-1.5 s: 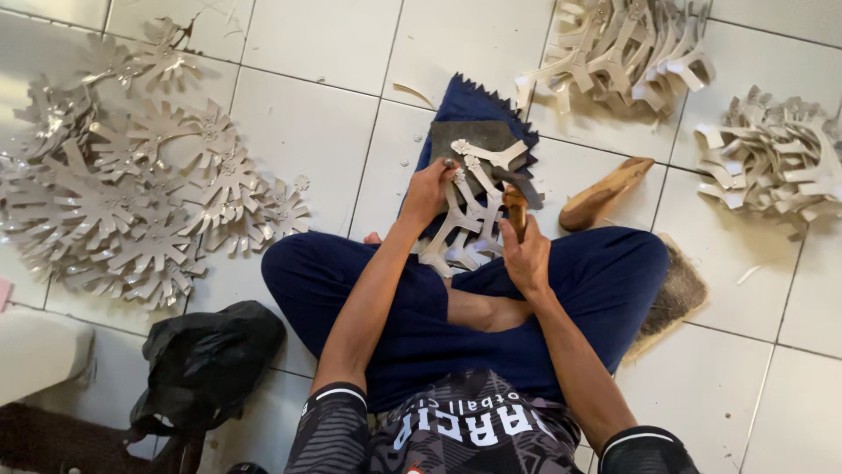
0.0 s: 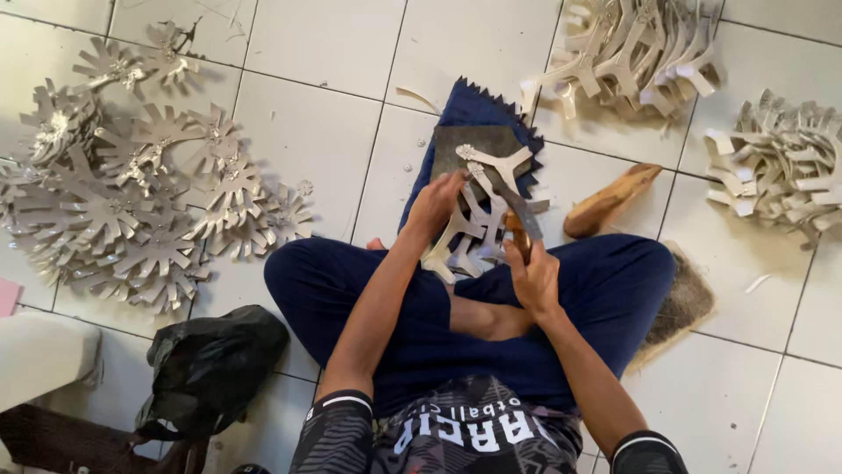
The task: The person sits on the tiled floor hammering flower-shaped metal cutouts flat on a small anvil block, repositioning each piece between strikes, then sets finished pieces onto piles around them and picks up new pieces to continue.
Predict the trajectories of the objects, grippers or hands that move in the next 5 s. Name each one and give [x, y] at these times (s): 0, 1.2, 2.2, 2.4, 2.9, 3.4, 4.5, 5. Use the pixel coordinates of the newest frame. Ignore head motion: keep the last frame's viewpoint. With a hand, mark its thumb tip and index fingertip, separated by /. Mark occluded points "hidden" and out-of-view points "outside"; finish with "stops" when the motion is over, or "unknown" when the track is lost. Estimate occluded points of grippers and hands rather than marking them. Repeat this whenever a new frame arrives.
wooden-handled hammer: [518, 229] [563, 232] [518, 189] [586, 193] [563, 175] [564, 162] hidden [572, 175]
small metal punch: [463, 174] [478, 167] [469, 152] [472, 153] [436, 134] hidden [516, 191] [549, 58]
beige Y-shaped strap cutout: [501, 163] [501, 163] [501, 163] [501, 163] [501, 163] [501, 163] [579, 163] [682, 63]
beige Y-shaped strap cutout: [492, 204] [499, 203] [494, 203] [498, 204] [497, 202] [497, 202] [557, 182] [649, 76]
beige Y-shaped strap cutout: [459, 224] [460, 225] [460, 225] [460, 225] [460, 225] [461, 224] [533, 174] [610, 58]
left hand: [455, 188]/[464, 175] [470, 179]/[477, 168] [460, 165]/[470, 148] [463, 170]/[472, 150] [446, 149]/[450, 150] [465, 231]/[445, 224] [540, 197]/[515, 197] [550, 76]/[544, 69]
right hand: [507, 243]/[519, 247] [512, 225]/[517, 225] [505, 200]/[513, 218] [554, 214]/[548, 199] [549, 189]/[565, 190] [537, 187]/[553, 167] [568, 193]/[573, 193] [688, 86]/[692, 89]

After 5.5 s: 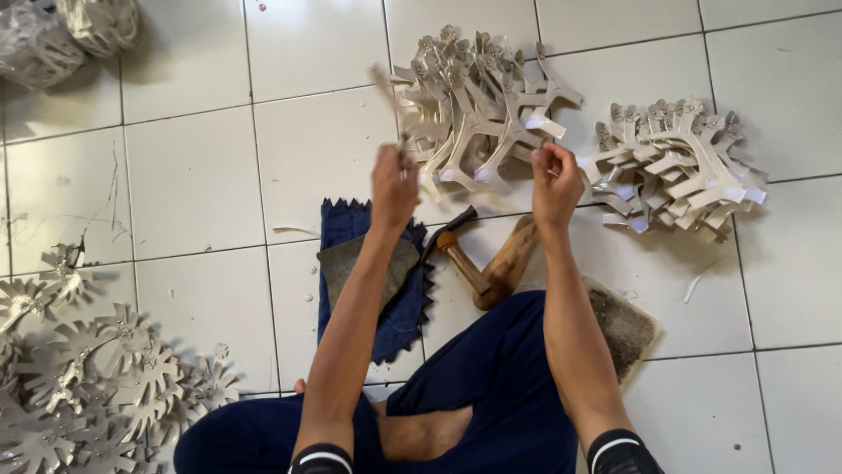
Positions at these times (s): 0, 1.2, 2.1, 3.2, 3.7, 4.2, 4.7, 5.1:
small metal punch: [401, 155] hidden hidden hidden [147, 412] [145, 376] [159, 398] [160, 385]
large pile of Y-shaped cutouts: [474, 109] [474, 109] [641, 152] [659, 190] stops
compact pile of Y-shaped cutouts: [674, 169] [674, 169] outside hidden hidden hidden hidden hidden
beige flower-shaped cutout: [210, 384] [210, 384] [210, 384] [210, 384] [210, 384] [210, 384] [265, 349] [269, 328]
small stack of flower-shaped cutouts: hidden hidden hidden hidden hidden [146, 393] [146, 393] [186, 352]
left hand: [409, 161]/[407, 164] [471, 124]/[411, 117] [627, 165]/[582, 122] [254, 422]/[262, 419] [171, 394]/[146, 410] [183, 359]/[148, 381] [190, 380]/[178, 404] [188, 364]/[178, 389]
right hand: [535, 150]/[546, 145] [557, 150]/[563, 147] [758, 292]/[790, 283] [354, 389]/[347, 361] [365, 381]/[362, 354] [262, 371]/[253, 348] [289, 321]/[292, 315] [299, 296]/[297, 296]

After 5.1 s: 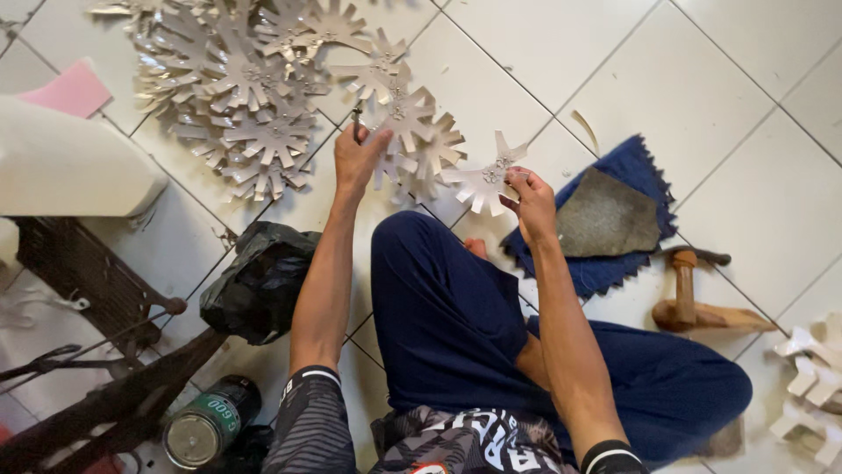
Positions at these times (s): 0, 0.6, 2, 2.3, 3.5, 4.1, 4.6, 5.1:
wooden-handled hammer: [684, 279] [684, 279] [684, 279] [684, 279] [709, 272] [716, 346] [638, 314] [715, 366]
small metal punch: [357, 125] hidden [523, 163] [543, 187] [568, 216] [576, 231] [573, 227] [591, 239]
beige flower-shaped cutout: [488, 176] [469, 178] [619, 236] [611, 227] [617, 223] stops
beige flower-shaped cutout: hidden [343, 129] [528, 232] [549, 247] [583, 238] [574, 234] [575, 236] [576, 228]
small stack of flower-shaped cutouts: [414, 125] [434, 160] stops
left hand: [388, 133]/[363, 143] [349, 143]/[325, 131] [524, 197]/[515, 183] [546, 210]/[534, 203] [569, 227]/[577, 218] [567, 240]/[577, 230] [572, 232]/[576, 227] [573, 246]/[592, 239]
right hand: [514, 174]/[508, 172] [493, 170]/[486, 169] [635, 229]/[643, 220] [618, 213]/[630, 197] [674, 271]/[682, 267] [663, 355]/[670, 332] [609, 317]/[606, 326] [662, 370]/[651, 356]

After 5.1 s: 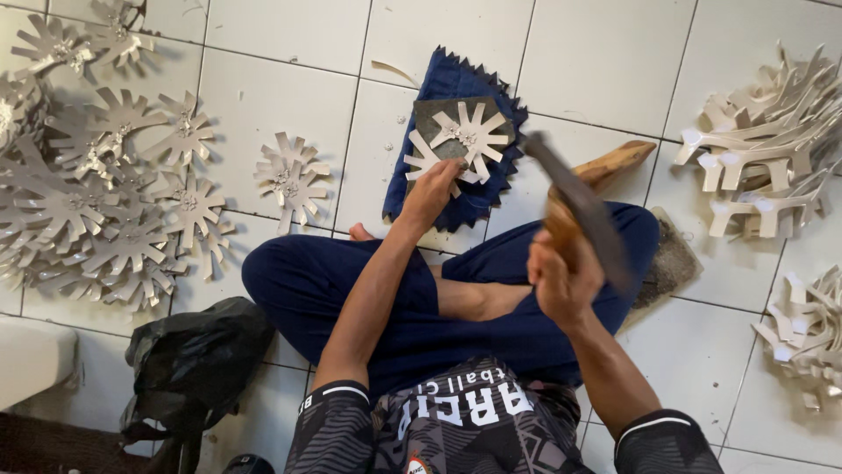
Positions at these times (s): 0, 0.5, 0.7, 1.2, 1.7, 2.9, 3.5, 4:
wooden-handled hammer: [571, 221] [525, 202] [523, 195] [507, 197] [561, 161] [619, 206] [511, 120] [656, 77]
small metal punch: [462, 163] [452, 138] [444, 112] [437, 128] [450, 133] [473, 137] [397, 134] [413, 101]
beige flower-shaped cutout: [471, 134] [471, 135] [474, 135] [474, 135] [475, 137] [478, 140] [469, 141] [563, 61]
beige flower-shaped cutout: [435, 163] [444, 171] [444, 171] [444, 171] [444, 171] [444, 171] [442, 174] [484, 119]
left hand: [452, 178]/[462, 163] [454, 147]/[452, 144] [448, 121]/[448, 116] [443, 139]/[443, 130] [443, 148]/[451, 131] [463, 150]/[470, 134] [418, 137]/[400, 147] [436, 102]/[427, 114]
right hand: [550, 247]/[542, 239] [512, 222]/[513, 232] [512, 213]/[515, 229] [498, 215]/[501, 233] [541, 203]/[529, 207] [582, 232]/[556, 215] [491, 146]/[506, 144] [600, 95]/[616, 96]

